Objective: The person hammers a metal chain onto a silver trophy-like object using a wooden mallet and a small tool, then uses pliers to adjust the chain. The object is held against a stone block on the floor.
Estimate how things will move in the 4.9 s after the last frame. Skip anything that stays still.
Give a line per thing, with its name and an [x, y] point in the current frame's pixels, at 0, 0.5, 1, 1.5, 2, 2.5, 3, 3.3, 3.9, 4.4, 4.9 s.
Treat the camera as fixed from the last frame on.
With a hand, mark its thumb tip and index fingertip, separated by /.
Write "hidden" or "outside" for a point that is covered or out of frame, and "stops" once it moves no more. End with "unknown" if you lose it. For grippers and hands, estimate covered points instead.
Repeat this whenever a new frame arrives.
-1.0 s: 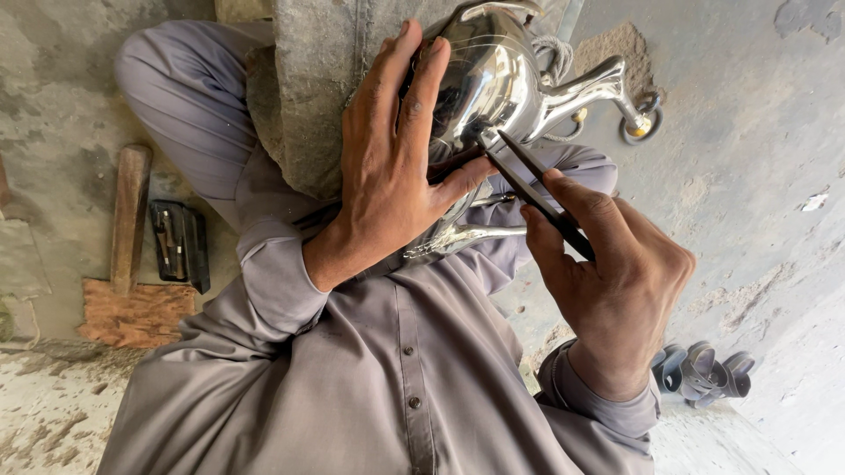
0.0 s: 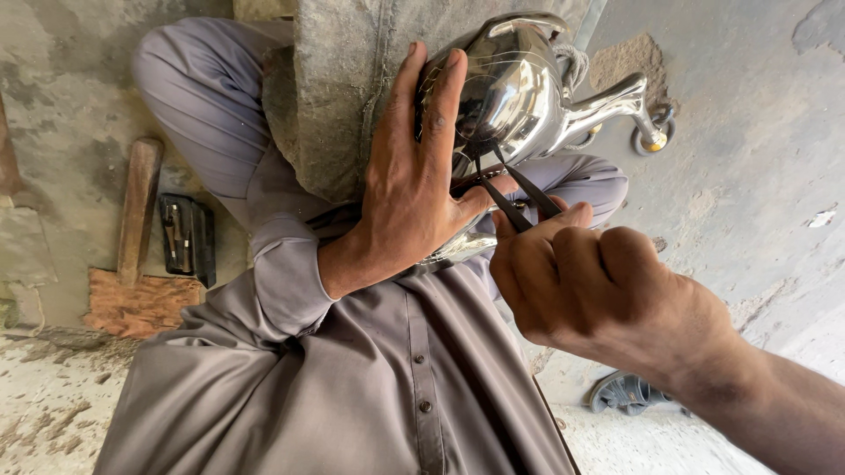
silver metal animal figurine: [491, 132] [491, 133] [493, 137] [487, 136] [473, 145] [472, 145] [465, 145] [464, 148] [466, 148] [474, 149] [482, 152]
dark metal divider compass: [524, 201] [545, 197] [524, 208] [573, 214] [580, 194] [571, 193] [551, 184] [533, 181] [546, 188] [551, 167] [534, 195]
left hand: [520, 190]/[452, 73] [516, 193]/[452, 83] [513, 193]/[452, 87] [513, 190]/[465, 74] [518, 160]/[520, 65] [508, 160]/[506, 68] [479, 184]/[486, 46] [480, 195]/[493, 45] [474, 192]/[492, 43] [485, 195]/[501, 47] [489, 195]/[504, 57]
right hand: [535, 226]/[573, 236] [538, 232]/[563, 187] [511, 238]/[552, 201] [560, 219]/[589, 186] [560, 200]/[597, 166] [549, 203]/[581, 163] [548, 197]/[571, 163] [550, 207]/[544, 178] [553, 202]/[532, 185] [556, 199]/[556, 147] [528, 227]/[548, 183]

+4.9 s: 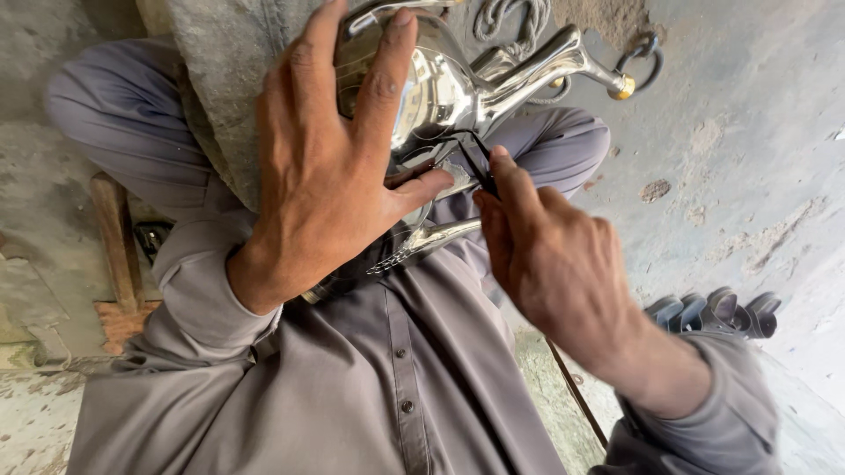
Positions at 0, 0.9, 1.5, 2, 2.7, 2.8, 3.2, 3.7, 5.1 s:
silver metal animal figurine: [407, 142] [399, 142] [400, 139] [414, 145] [407, 144] [400, 143] [381, 133] [381, 134] [386, 154]
dark metal divider compass: [485, 174] [502, 184] [502, 173] [494, 182] [531, 141] [618, 172] [544, 173] [526, 164] [518, 149]
left hand: [434, 183]/[395, 35] [423, 172]/[366, 48] [422, 192]/[376, 51] [433, 215]/[389, 87] [468, 185]/[396, 25] [470, 175]/[393, 27] [458, 143]/[443, 68] [451, 141]/[428, 77] [460, 143]/[477, 70]
right hand: [483, 210]/[497, 158] [492, 201]/[517, 148] [490, 199]/[509, 136] [507, 207]/[496, 206] [516, 160]/[559, 109] [574, 172]/[621, 125] [539, 188]/[564, 151] [518, 176]/[534, 140] [530, 162]/[546, 165]

